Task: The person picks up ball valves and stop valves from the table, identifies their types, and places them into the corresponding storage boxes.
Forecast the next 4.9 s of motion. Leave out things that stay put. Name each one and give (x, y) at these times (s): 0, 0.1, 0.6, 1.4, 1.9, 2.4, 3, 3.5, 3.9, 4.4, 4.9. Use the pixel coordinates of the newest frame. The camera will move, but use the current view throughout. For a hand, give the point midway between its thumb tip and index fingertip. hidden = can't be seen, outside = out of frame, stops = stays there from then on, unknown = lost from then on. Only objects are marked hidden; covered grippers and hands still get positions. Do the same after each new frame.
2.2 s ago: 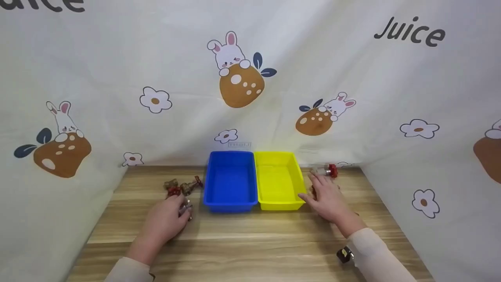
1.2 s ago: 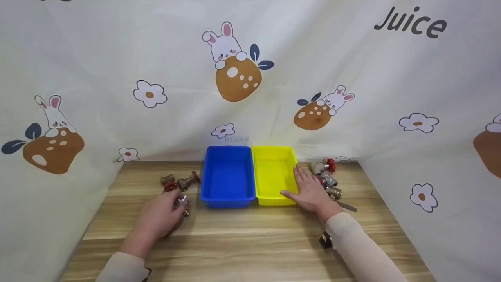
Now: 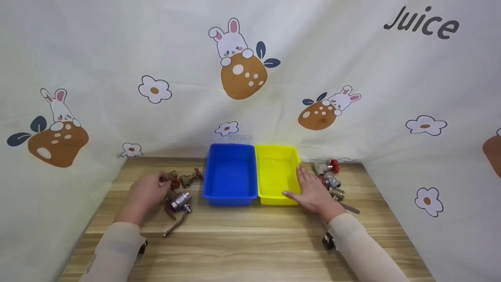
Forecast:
brass stop valve with red handwheel: (171, 179) (171, 179) (171, 178) (172, 178) (168, 176) (178, 168) (194, 166) (203, 163) (212, 160) (224, 153) (231, 149)
left hand: (167, 182) (166, 179) (171, 176) (171, 180) (166, 180) (176, 169) (194, 169) (205, 165) (216, 162) (227, 155) (234, 151)

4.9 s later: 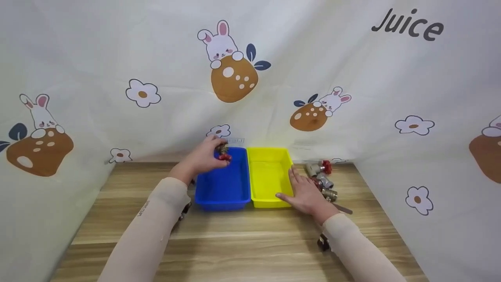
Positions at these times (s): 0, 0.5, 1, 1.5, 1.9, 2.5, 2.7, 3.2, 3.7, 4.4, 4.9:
brass stop valve with red handwheel: (223, 153) (229, 149) (232, 148) (233, 151) (234, 159) (235, 161) (237, 161) (237, 163) (239, 164) (240, 163) (237, 167)
left hand: (226, 154) (232, 150) (235, 150) (235, 153) (235, 161) (235, 164) (236, 164) (235, 167) (237, 168) (238, 168) (230, 155)

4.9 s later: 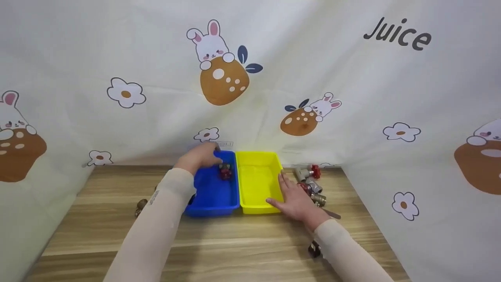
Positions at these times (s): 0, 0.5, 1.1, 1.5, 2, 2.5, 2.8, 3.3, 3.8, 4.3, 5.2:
brass stop valve with dark red handwheel: (168, 188) (168, 188) (168, 188) (168, 188) (170, 186) (170, 185) (170, 184) (170, 177) (174, 167) (181, 162) (198, 152)
left hand: (219, 159) (197, 160) (169, 181) (167, 185) (169, 189) (169, 189) (167, 194) (170, 185) (174, 175) (181, 169) (198, 158)

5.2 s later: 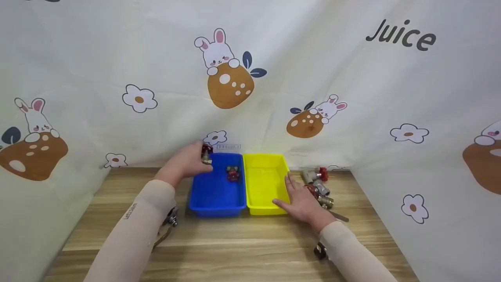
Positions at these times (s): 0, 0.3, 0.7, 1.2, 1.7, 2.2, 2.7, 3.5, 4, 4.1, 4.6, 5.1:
brass stop valve with dark red handwheel: (206, 154) (213, 151) (218, 148) (221, 148) (220, 156) (222, 163) (222, 166) (225, 170) (224, 172) stops
left hand: (206, 160) (212, 155) (217, 151) (219, 151) (221, 163) (222, 170) (221, 174) (220, 173) (218, 177) (219, 176) (227, 167) (210, 164)

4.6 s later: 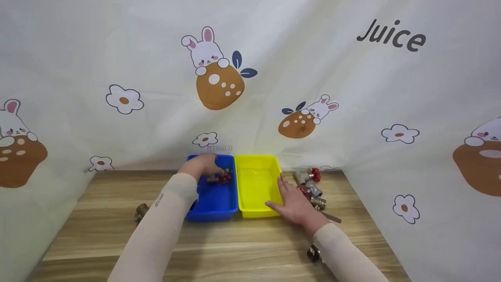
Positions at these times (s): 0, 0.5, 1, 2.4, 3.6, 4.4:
left hand: (218, 169) (200, 166) (177, 173) (193, 194) stops

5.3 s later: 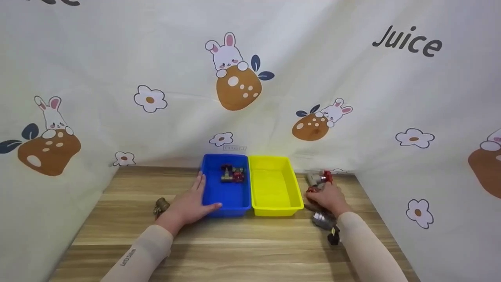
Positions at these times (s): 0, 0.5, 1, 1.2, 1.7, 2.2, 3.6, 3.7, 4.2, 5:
silver stop valve with red handwheel: (316, 188) (314, 181) (301, 173) (289, 172) (255, 171) (228, 170) (211, 177) (210, 179) (209, 184) (210, 186)
right hand: (312, 195) (311, 185) (295, 175) (284, 173) (247, 175) (223, 169) (207, 181) (205, 182) (204, 187) (205, 189)

